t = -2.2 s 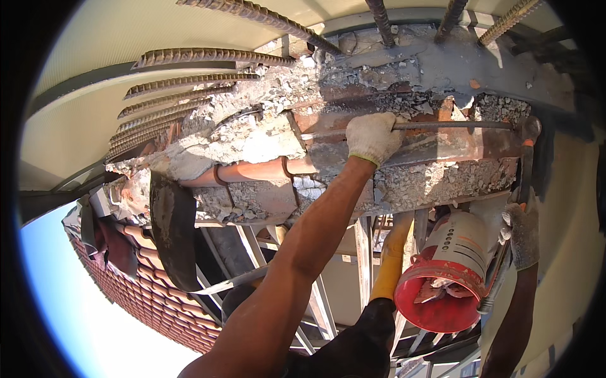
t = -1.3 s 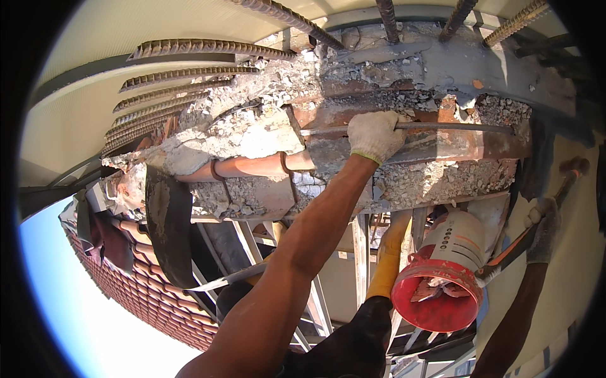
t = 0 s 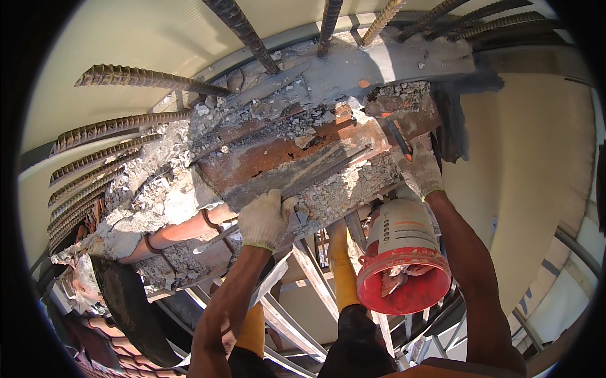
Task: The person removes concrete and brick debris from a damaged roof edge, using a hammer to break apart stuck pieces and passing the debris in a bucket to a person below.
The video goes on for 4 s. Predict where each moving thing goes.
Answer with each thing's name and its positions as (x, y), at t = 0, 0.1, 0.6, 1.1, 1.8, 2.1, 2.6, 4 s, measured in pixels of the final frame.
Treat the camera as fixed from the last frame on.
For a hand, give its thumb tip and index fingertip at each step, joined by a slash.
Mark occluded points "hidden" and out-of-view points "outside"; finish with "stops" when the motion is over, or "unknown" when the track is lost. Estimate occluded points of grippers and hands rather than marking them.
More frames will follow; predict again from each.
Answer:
hammer with orange and black handle: (405, 151) (404, 156) (376, 123) (285, 137) (285, 137) (285, 137) (285, 137) hidden
long steel chisel rod: (289, 196) (288, 188) (276, 142) (259, 127) stops
large grey concrete chunk: (185, 197) (185, 197) (185, 197) (185, 197) (171, 208) (168, 205) (176, 204) (155, 219)
left hand: (291, 201)/(275, 201) (296, 185)/(280, 184) (279, 154)/(278, 136) (228, 231)/(210, 220) (186, 217)/(161, 201) (197, 221)/(175, 215) (208, 222)/(175, 215) (200, 223)/(181, 212)
right hand: (398, 155)/(409, 145) (397, 150)/(405, 148) (370, 125)/(386, 116) (221, 192)/(221, 164) (188, 178)/(218, 158) (177, 185)/(207, 158) (181, 205)/(207, 163) (223, 193)/(203, 184)

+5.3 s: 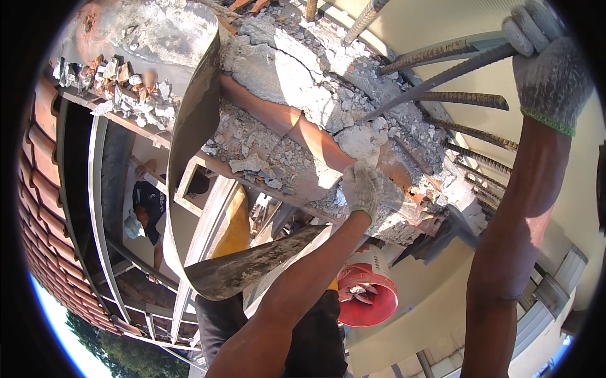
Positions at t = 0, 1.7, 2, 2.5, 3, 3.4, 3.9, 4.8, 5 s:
long steel chisel rod: (450, 75) (369, 34) (392, 58) (463, 190) (481, 237) (440, 317) (432, 347) (430, 330) (433, 330)
large grey concrete chunk: (360, 144) (371, 146) (369, 145) (354, 146) (344, 135) (345, 129) (342, 290) (356, 292) (356, 292)
small mortar and brick chunk: hidden hidden hidden hidden hidden hidden (370, 153) (370, 156) (368, 224)
left hand: (364, 160)/(369, 161) (363, 158)/(349, 137) (361, 154)/(350, 137) (365, 150)/(346, 135) (358, 145)/(335, 123) (380, 154)/(356, 133) (365, 297)/(365, 278) (375, 177)/(370, 147) (371, 240)/(370, 214)
right hand: (532, 41)/(509, 23) outside/(472, 17) outside/(486, 30) (554, 268)/(527, 260) (537, 327)/(526, 333) (485, 354)/(466, 351) outside (447, 371)/(435, 366) (453, 370)/(440, 366)

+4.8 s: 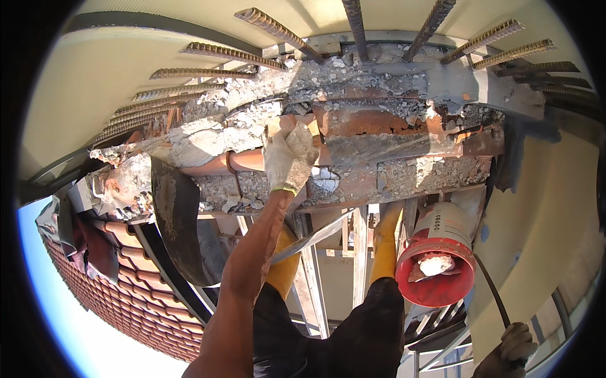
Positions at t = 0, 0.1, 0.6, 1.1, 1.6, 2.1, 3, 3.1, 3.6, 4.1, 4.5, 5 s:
long steel chisel rod: (496, 298) (498, 299) (520, 275) (483, 151) (462, 117) (466, 86) (454, 77) (454, 78) (445, 85) stops
small mortar and brick chunk: (299, 140) (348, 195) (434, 264) (433, 264) (433, 264) (433, 264) (433, 264) (433, 264) (433, 264) (433, 264) hidden hidden
left hand: (315, 152)/(292, 134) (357, 210)/(340, 185) (435, 284)/(429, 261) (364, 240)/(354, 229) (349, 246)/(342, 233) (334, 242)/(327, 233) (347, 245)/(339, 239) (350, 244)/(343, 237) (375, 245)/(365, 236) (412, 243)/(407, 242) (418, 274)/(416, 273) (243, 294)/(221, 282)
right hand: (516, 372)/(507, 359) (522, 371)/(511, 359) (503, 353)/(504, 332) (401, 219)/(414, 210) (346, 241)/(359, 221) (363, 149)/(388, 138) (390, 104)/(401, 87) (393, 107)/(403, 88) (439, 158)/(447, 134) (455, 273)/(478, 265) (390, 301)/(397, 300) (454, 289)/(453, 297)

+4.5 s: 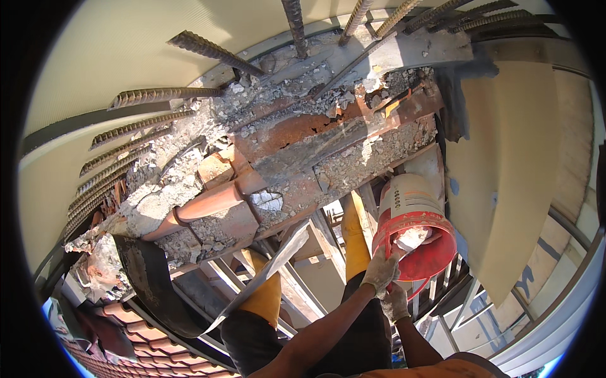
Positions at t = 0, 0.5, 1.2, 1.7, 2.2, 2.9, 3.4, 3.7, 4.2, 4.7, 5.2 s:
red and white bucket: (414, 233) (406, 247) (380, 331) hidden hidden outside (221, 377) (229, 356) (252, 347) (262, 338) (266, 334)
left hand: (394, 257)/(394, 256) (233, 333)/(211, 329) (210, 315)/(208, 312) outside unknown
right hand: (379, 290)/(386, 286) (438, 257)/(441, 264) (450, 320)/(457, 295) unknown

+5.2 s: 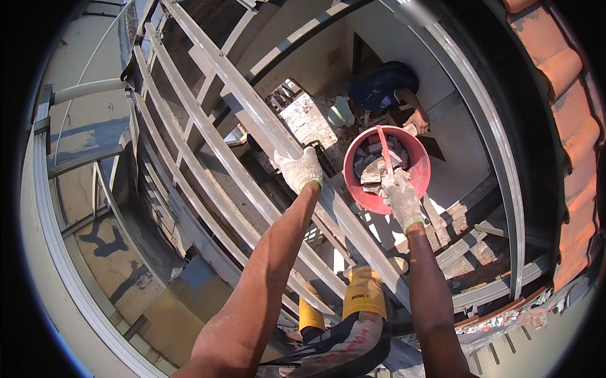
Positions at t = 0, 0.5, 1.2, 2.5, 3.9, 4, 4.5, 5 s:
left hand: (308, 150)/(277, 151) (312, 148)/(281, 148) (311, 151)/(282, 151) (264, 113)/(257, 118) (240, 88)/(229, 99) (244, 95)/(232, 107) (249, 74)/(236, 86) (245, 73)/(239, 83)
right hand: (386, 184)/(386, 188) (356, 213)/(371, 213) (360, 212)/(376, 211) (350, 223)/(365, 217) (371, 225)/(381, 218) (380, 228)/(388, 219) (369, 224)/(378, 221) (360, 221)/(371, 217)

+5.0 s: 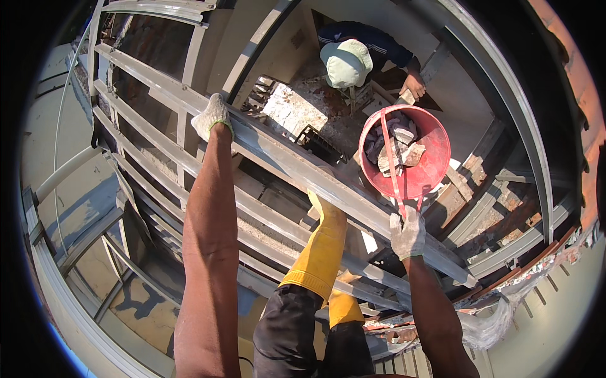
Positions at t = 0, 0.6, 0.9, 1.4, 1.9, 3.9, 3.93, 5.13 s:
red and white bucket: (404, 152) (406, 149) (388, 142) (334, 109) (334, 118) (397, 110) stops
left hand: (218, 95)/(216, 107) (222, 95)/(221, 108) (225, 96)/(218, 111) (229, 99)/(214, 116) (226, 103)/(216, 120) (204, 90)/(212, 95) (221, 84)/(224, 86) (434, 268)/(430, 244)
right hand: (395, 217)/(404, 209) (402, 193)/(410, 194) (402, 166)/(410, 163) (346, 127)/(360, 132) (345, 101)/(355, 109) (401, 222)/(403, 229) (401, 224)/(402, 231) (499, 298)/(500, 296)

